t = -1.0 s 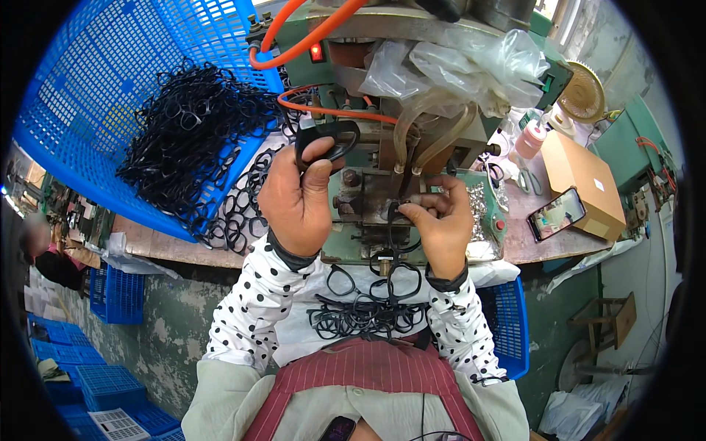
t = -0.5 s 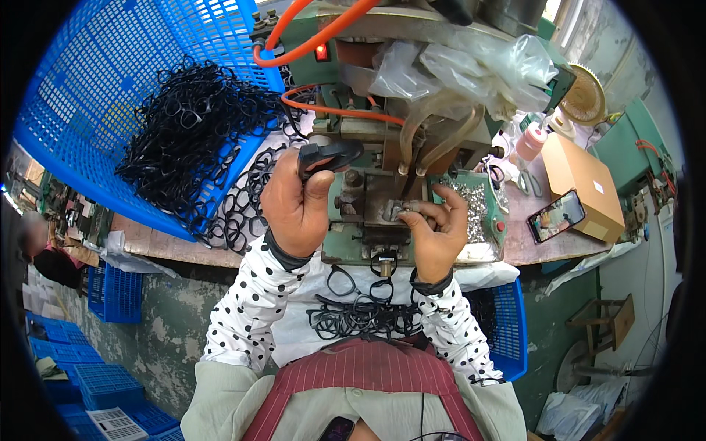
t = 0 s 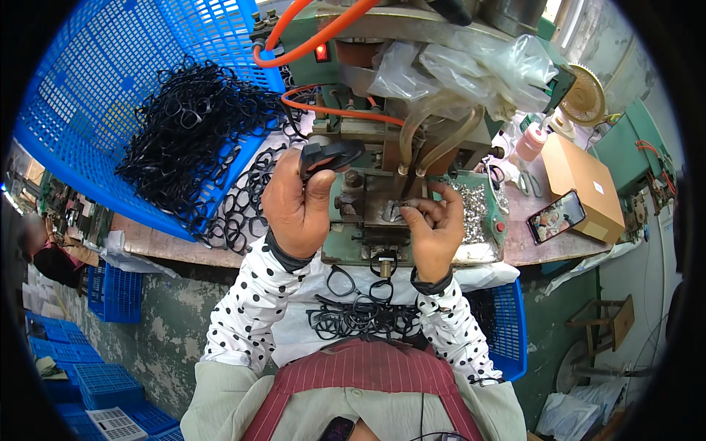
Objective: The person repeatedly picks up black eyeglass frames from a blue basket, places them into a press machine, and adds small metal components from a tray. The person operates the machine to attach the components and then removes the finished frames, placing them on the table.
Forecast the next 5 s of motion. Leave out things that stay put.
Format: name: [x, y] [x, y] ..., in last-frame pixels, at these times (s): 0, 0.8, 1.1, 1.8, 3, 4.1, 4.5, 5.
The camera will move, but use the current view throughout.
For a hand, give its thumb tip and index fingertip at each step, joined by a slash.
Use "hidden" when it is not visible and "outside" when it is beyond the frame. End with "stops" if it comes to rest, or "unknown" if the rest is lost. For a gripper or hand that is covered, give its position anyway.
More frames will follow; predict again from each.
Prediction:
black eyeglass frame: [332, 155] [334, 155] [332, 154] [339, 158] [410, 252] [410, 257] [391, 242] [350, 207]
left hand: [327, 173]/[325, 150] [328, 172]/[326, 151] [327, 172]/[324, 150] [335, 172]/[327, 158] [397, 280]/[409, 255] [403, 260]/[421, 244] [399, 281]/[419, 271] [339, 184]/[345, 162]
right hand: [405, 207]/[426, 188] [412, 208]/[416, 201] [403, 210]/[415, 203] [398, 204]/[426, 183] [475, 209]/[475, 206] [420, 216]/[421, 199] [397, 203]/[423, 176] [395, 203]/[426, 174]

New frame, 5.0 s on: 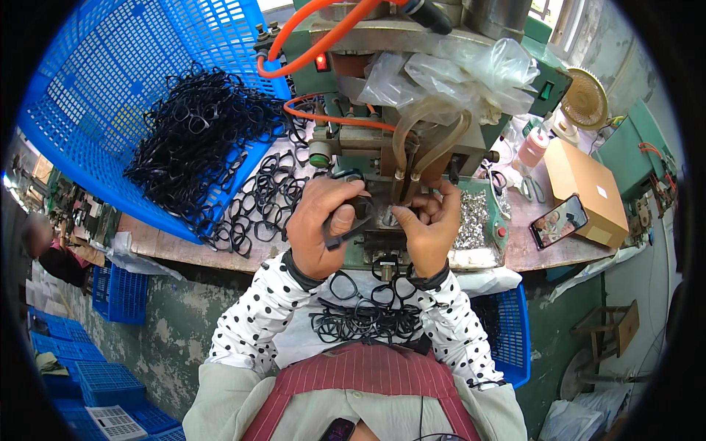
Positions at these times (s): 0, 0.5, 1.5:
black eyeglass frame: [351, 212] [408, 259] [387, 257]
left hand: [338, 189]/[345, 168] [400, 273]/[424, 260] [339, 255]/[340, 238]
right hand: [396, 208]/[426, 180] [429, 200]/[448, 178] [530, 231]/[556, 216]

